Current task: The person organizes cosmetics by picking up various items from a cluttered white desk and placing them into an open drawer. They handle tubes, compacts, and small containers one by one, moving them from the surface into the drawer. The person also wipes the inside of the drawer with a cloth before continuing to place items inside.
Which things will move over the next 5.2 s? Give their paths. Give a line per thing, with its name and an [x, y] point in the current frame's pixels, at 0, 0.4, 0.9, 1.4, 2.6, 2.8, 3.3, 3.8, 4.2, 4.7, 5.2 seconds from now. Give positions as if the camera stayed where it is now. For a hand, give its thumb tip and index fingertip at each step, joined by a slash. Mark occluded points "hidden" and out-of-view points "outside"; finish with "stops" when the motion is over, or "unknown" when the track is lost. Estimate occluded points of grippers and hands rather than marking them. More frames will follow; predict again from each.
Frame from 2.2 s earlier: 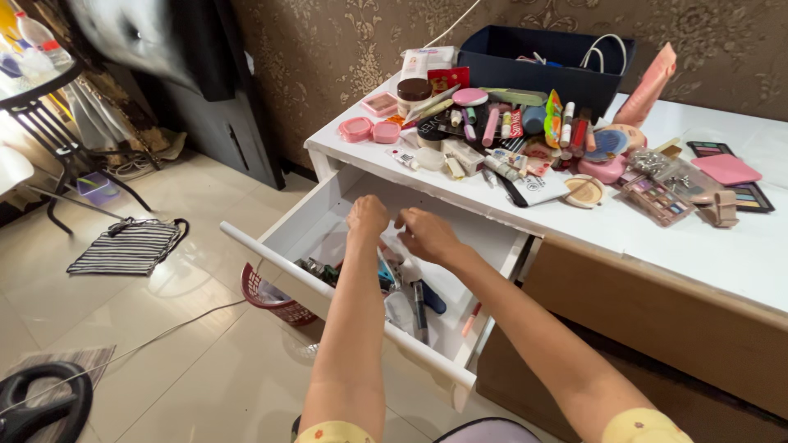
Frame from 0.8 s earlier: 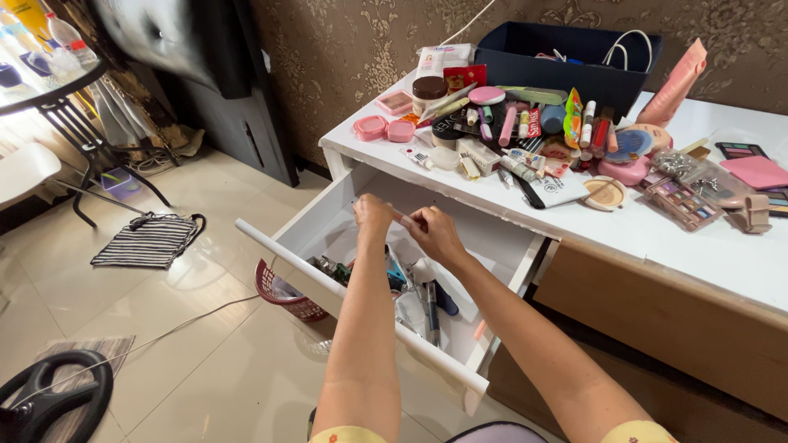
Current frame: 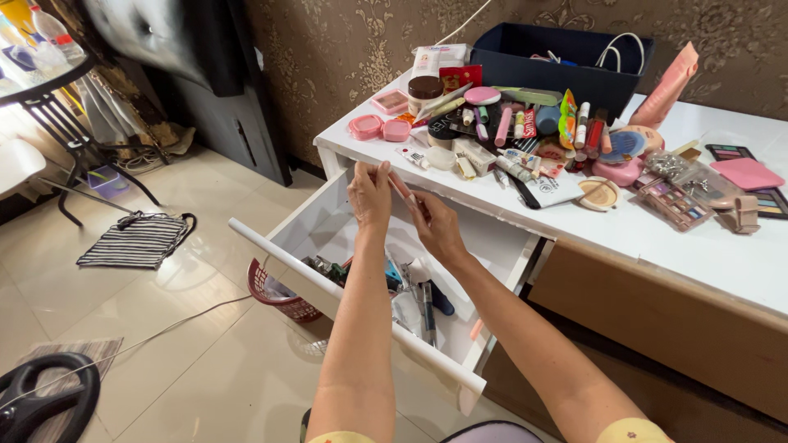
nude pink lip gloss tube: [401, 188] [437, 148] [595, 102] [619, 131] stops
small white wipe: [416, 269] [416, 269] [416, 269] [416, 269] [416, 269] [416, 269] [417, 261] [434, 217] [461, 194] [546, 164] [558, 168]
left hand: [386, 164]/[377, 175] [411, 158]/[409, 147] [473, 160]/[496, 130] [462, 170]/[481, 135] [398, 204]/[404, 199] [388, 225]/[384, 216] [405, 220]/[393, 216] [427, 204]/[424, 204] [447, 191]/[450, 184] [499, 135]/[485, 130] [488, 137]/[480, 135]
right hand: [411, 207]/[412, 193] [452, 170]/[452, 166] [599, 123]/[606, 122] [622, 131]/[625, 132] [419, 241]/[421, 240] [412, 252]/[418, 250] [419, 256]/[417, 252] [441, 211]/[438, 205] [456, 198]/[460, 192] [538, 163]/[545, 160] [556, 171]/[561, 166]

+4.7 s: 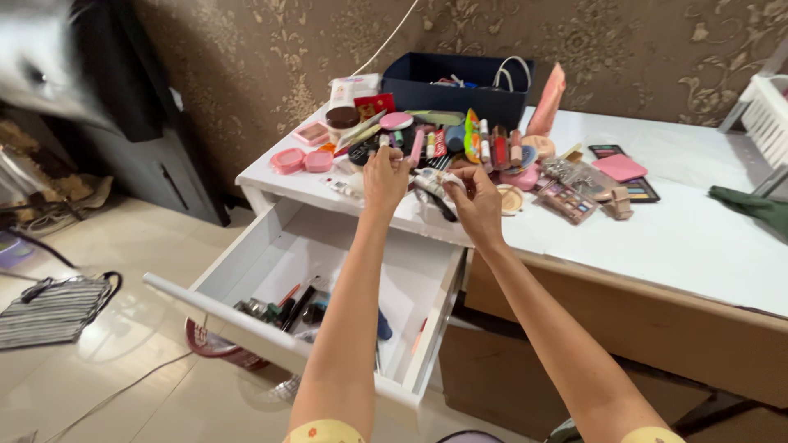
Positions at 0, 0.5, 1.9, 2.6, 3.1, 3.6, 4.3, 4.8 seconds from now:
small white wipe: [452, 182] [463, 185] [455, 160] [485, 125] [458, 168] [423, 190] [388, 227] [426, 186]
long pink tube: [416, 146] [412, 148] [455, 148] [466, 160] [448, 158] [397, 166] [365, 208] [390, 179]
left hand: [413, 158]/[399, 155] [406, 161]/[398, 159] [444, 180]/[447, 171] [451, 184]/[456, 181] [424, 179]/[427, 174] [394, 160]/[389, 155] [357, 193]/[344, 188] [372, 172]/[369, 170]
right hand: [447, 182]/[453, 178] [464, 187]/[468, 181] [461, 164]/[456, 159] [484, 124]/[475, 115] [441, 167]/[437, 175] [406, 195]/[415, 204] [376, 233]/[401, 242] [420, 187]/[416, 191]

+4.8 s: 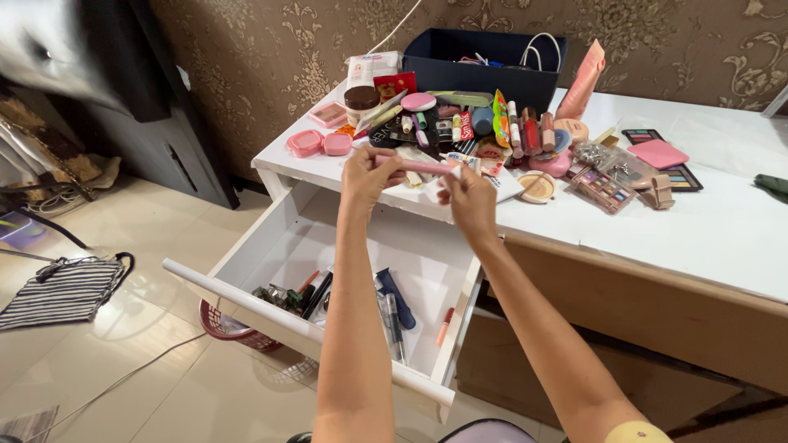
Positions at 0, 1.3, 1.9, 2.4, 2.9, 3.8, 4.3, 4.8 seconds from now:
small white wipe: [453, 172] [600, 158] [637, 167] [541, 160] [387, 187] [325, 201] [331, 200] [355, 185]
long pink tube: [416, 165] [585, 139] [619, 169] [631, 183] stops
blue clip with white tag: [350, 295] [350, 295] [350, 295] [350, 295] [350, 295] [357, 277] [353, 245] [370, 220]
left hand: [397, 157]/[393, 154] [563, 190]/[567, 164] [579, 188]/[587, 172] [531, 175]/[525, 149] [383, 185]/[381, 174] [315, 211]/[326, 201] [326, 206]/[332, 202] [346, 187]/[352, 179]
right hand: [446, 173]/[442, 177] [593, 157]/[598, 155] [634, 170]/[637, 162] [540, 155]/[541, 153] [399, 191]/[400, 178] [355, 264]/[355, 257] [354, 228]/[350, 222] [378, 203]/[373, 192]

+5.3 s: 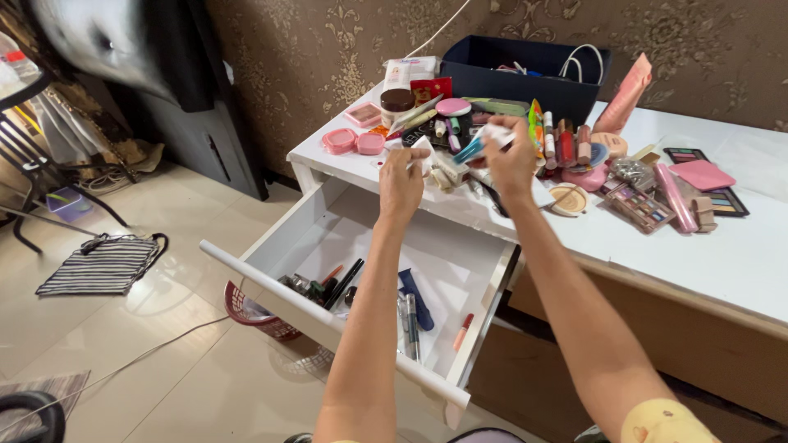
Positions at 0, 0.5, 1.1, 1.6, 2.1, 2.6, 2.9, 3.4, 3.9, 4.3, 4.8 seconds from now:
small white wipe: [422, 153] [432, 157] [395, 172] [375, 204] [373, 207] [373, 204] [371, 203] [370, 207] [379, 168] [360, 163] [356, 183]
blue clip with white tag: [472, 149] [515, 150] [515, 166] stops
silver eyelash curler: [394, 297] [394, 297] [394, 297] [396, 299] [386, 265] [382, 230] [384, 208] [384, 207] [449, 144] [463, 131] [472, 130]
left hand: [417, 162]/[425, 153] [426, 169]/[434, 153] [386, 176]/[393, 170] [365, 208]/[374, 204] [364, 209]/[371, 207] [366, 193]/[367, 207] [365, 184]/[371, 206] [358, 179]/[372, 204] [388, 188]/[382, 161] [360, 185]/[363, 164] [345, 188]/[354, 176]
right hand: [483, 136]/[491, 122] [561, 100]/[580, 84] [428, 188]/[424, 186] [383, 285]/[390, 280] [391, 252]/[387, 253] [398, 228]/[391, 218] [404, 215]/[399, 200] [406, 212]/[403, 207] [457, 151]/[456, 151] [474, 140]/[476, 130] [363, 265]/[357, 257]

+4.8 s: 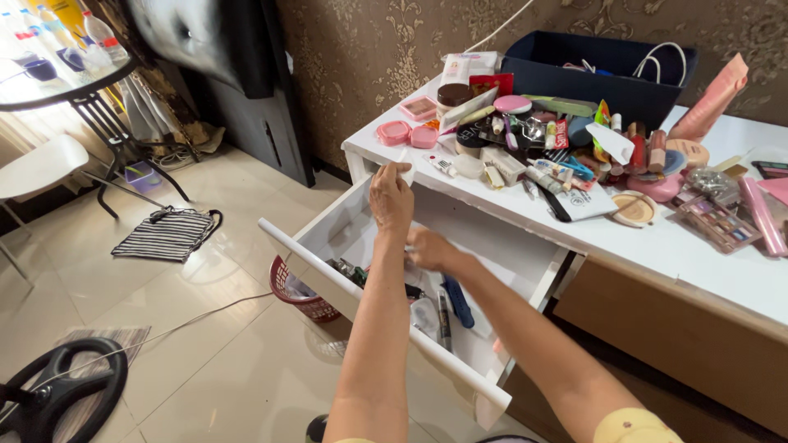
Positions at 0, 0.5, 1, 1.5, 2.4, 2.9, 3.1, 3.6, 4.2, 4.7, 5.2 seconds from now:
small white wipe: [408, 175] [382, 160] [377, 172] [396, 171] [435, 171] [427, 173] [428, 174] [427, 176] [432, 185] [420, 176] [411, 165]
black makeup pencil: hidden [412, 228] [406, 201] [426, 162] [555, 143] hidden hidden hidden hidden hidden hidden
long navy watch strap: [457, 299] [457, 299] [457, 299] [457, 299] [457, 299] [457, 299] [463, 300] [458, 268] [447, 249] [458, 197] [565, 138]
left hand: [395, 179]/[406, 168] [378, 176]/[382, 161] [387, 178]/[380, 173] [421, 173]/[419, 176] [427, 181]/[429, 154] [418, 182]/[418, 162] [419, 183]/[418, 163] [419, 186]/[418, 164] [420, 185]/[430, 178] [410, 184]/[418, 167] [407, 183]/[413, 162]
right hand: [404, 257]/[399, 249] [425, 234]/[423, 228] [422, 222]/[423, 218] [426, 201]/[433, 188] [547, 147]/[552, 139] [441, 277]/[451, 259] [448, 277]/[451, 259] [449, 245]/[441, 237] [447, 225]/[442, 216] [481, 188]/[478, 184] [509, 168]/[529, 145]

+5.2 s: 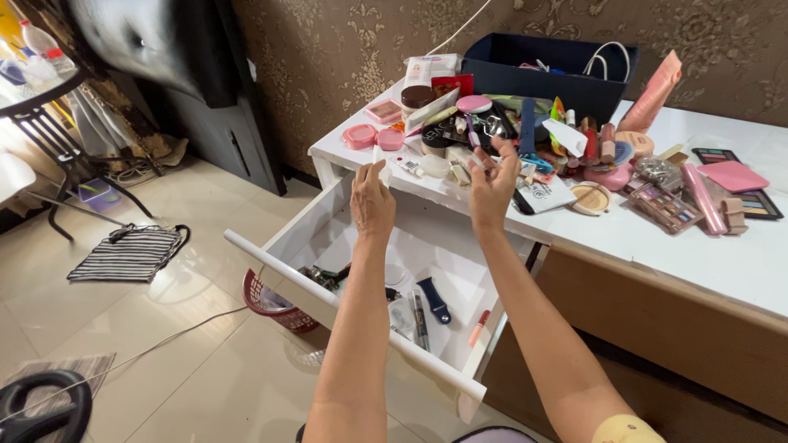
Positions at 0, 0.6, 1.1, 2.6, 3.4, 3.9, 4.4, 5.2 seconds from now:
small white wipe: [380, 165] [379, 171] [381, 174] [408, 190] [393, 174] [402, 188] stops
short navy watch strap: [435, 302] [435, 302] [435, 302] [435, 302] [435, 302] [443, 302] [426, 239] [433, 168]
clear plastic lid: [395, 276] [395, 276] [398, 258] [430, 180] hidden hidden hidden hidden
left hand: [378, 183]/[382, 162] [374, 185]/[379, 169] [372, 186]/[378, 171] [401, 178]/[405, 181] [384, 177]/[388, 171] [396, 176]/[388, 183] stops
right hand: [475, 163]/[492, 140] [398, 274]/[392, 257] [397, 256]/[399, 250] [446, 181]/[445, 175] [451, 184]/[444, 180] [428, 292]/[431, 275] [430, 224]/[417, 215] [460, 173]/[465, 160]

